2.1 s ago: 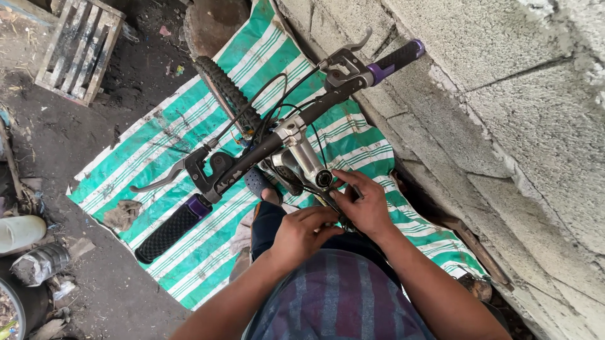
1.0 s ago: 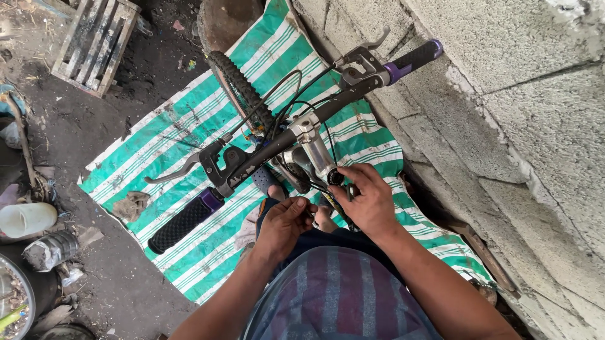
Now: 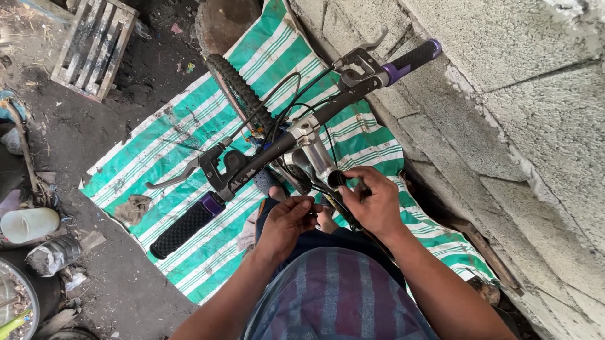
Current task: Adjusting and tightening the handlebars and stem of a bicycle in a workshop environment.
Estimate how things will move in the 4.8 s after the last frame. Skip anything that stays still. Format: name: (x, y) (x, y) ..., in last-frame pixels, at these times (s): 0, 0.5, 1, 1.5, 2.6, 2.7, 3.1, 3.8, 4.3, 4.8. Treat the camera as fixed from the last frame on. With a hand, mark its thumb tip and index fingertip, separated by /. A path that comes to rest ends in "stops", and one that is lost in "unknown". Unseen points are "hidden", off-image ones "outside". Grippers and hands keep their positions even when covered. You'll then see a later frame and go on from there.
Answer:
black Allen key: (363, 191) (375, 174) (378, 171) (394, 179) (408, 191) (409, 191) (407, 201) (390, 231) (425, 317) outside
round black stem cap: (338, 178) (350, 174) (355, 176) (369, 191) (385, 205) (384, 204) (377, 207) (364, 224) (402, 292) outside
stem cap bolt: (311, 212) (312, 211) hidden hidden hidden hidden (295, 228) (288, 188) (411, 286) outside
left hand: (307, 202)/(314, 200) (307, 202)/(313, 198) (307, 202)/(316, 198) (323, 196)/(338, 199) (331, 231)/(344, 225) (337, 234)/(351, 228) (292, 219)/(308, 229) (282, 179)/(300, 179) (419, 274)/(420, 280) outside
right hand: (343, 185)/(346, 175) (359, 178)/(356, 174) (366, 177)/(361, 173) (380, 192)/(372, 186) (395, 202)/(389, 199) (395, 202)/(390, 198) (389, 205)/(385, 207) (375, 229)/(376, 226) (407, 306)/(412, 302) outside

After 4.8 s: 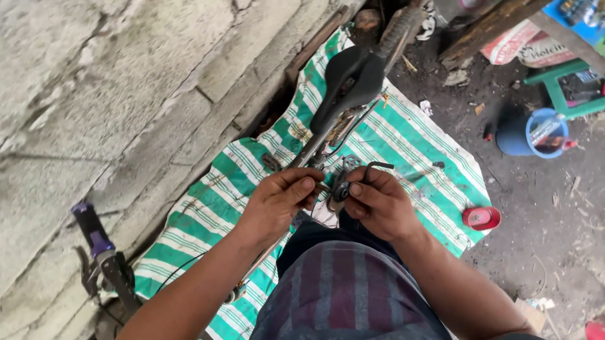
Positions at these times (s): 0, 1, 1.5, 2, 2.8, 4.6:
black Allen key: (368, 173) (548, 86) outside outside outside hidden
round black stem cap: (341, 190) (583, 60) outside outside outside outside
stem cap bolt: (322, 187) (552, 124) outside outside hidden hidden
left hand: (310, 180)/(319, 177) (495, 96)/(493, 95) outside outside outside/(594, 86) (548, 155)/(539, 156)
right hand: (353, 189)/(348, 183) (534, 89)/(526, 91) outside outside outside outside

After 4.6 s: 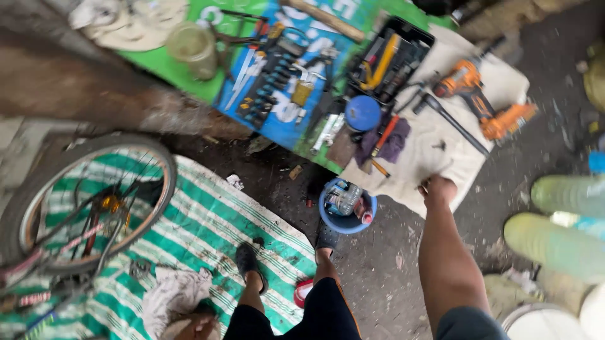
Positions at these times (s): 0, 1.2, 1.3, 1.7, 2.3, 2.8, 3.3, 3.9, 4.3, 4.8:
black Allen key: hidden (30, 301) outside outside outside outside outside outside outside outside
round brown wooden stool: (189, 330) outside outside outside (202, 337) stops
left hand: (211, 313)/(210, 310) outside outside outside outside outside outside outside outside outside
right hand: (429, 181)/(425, 181) (20, 305)/(38, 300) outside/(9, 314) outside outside outside outside outside outside outside

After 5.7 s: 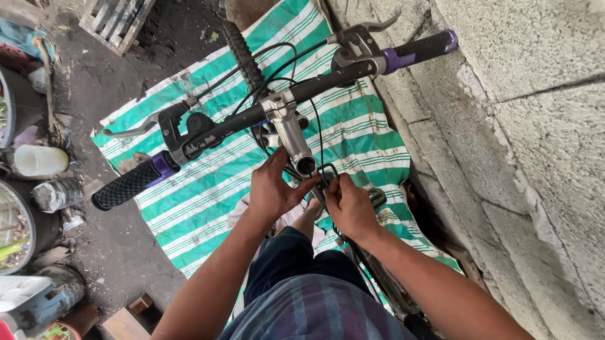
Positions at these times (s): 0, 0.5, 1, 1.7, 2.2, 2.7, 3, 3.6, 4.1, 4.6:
black Allen key: (333, 171) (326, 167) (325, 170) (341, 191) (349, 199) (344, 196) (346, 195) (340, 181) (334, 170) (327, 164)
left hand: (319, 177)/(293, 149) (319, 179)/(293, 150) (318, 176)/(291, 149) (306, 171)/(287, 152) (309, 167)/(291, 148) stops
right hand: (330, 190)/(333, 191) (326, 167)/(327, 164) (326, 163)/(316, 160) (333, 163)/(323, 163) (323, 162)/(316, 166) (328, 159)/(317, 164) (323, 157)/(315, 164) (320, 154)/(314, 157) (334, 188)/(323, 171) (332, 177)/(324, 164)

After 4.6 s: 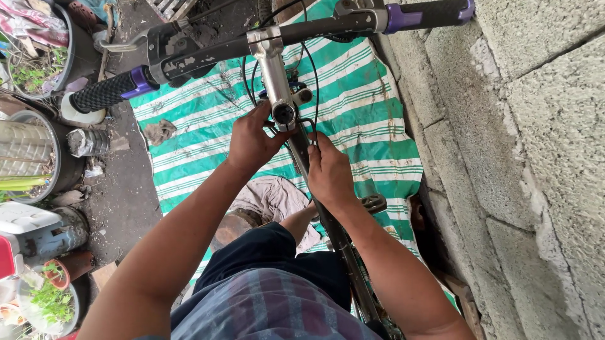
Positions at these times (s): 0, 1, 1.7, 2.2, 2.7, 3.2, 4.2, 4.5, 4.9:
black Allen key: (313, 130) (313, 132) (313, 127) (311, 126) (310, 124) (311, 118) (307, 122) stops
right hand: (315, 144)/(311, 131) (315, 148)/(310, 137) (299, 141)/(306, 146) (296, 140)/(306, 146) (298, 137)/(306, 140) (313, 129)/(311, 140) (306, 122)/(307, 125) (302, 113)/(307, 116) (301, 106)/(304, 105)

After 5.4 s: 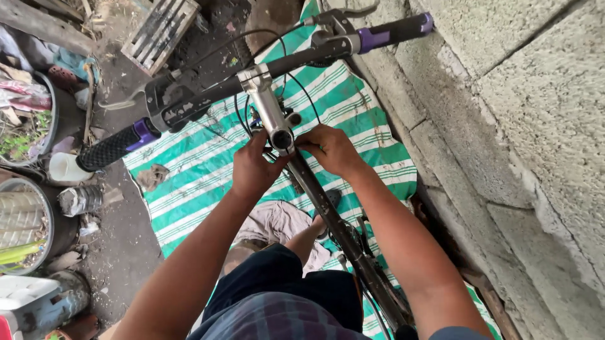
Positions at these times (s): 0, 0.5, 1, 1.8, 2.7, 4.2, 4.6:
black Allen key: (302, 143) (320, 143) (318, 171) hidden (307, 153) (328, 136) (325, 137)
left hand: (292, 153)/(270, 134) (293, 156)/(271, 136) (290, 156)/(271, 137) (292, 156)/(272, 139) (288, 158)/(270, 139) (314, 160)/(318, 150) (307, 145)/(313, 137)
right hand: (299, 144)/(294, 141) (314, 142)/(308, 146) (299, 136)/(296, 145) (296, 137)/(294, 146) (307, 161)/(309, 162) (342, 126)/(338, 125) (340, 124)/(337, 123)

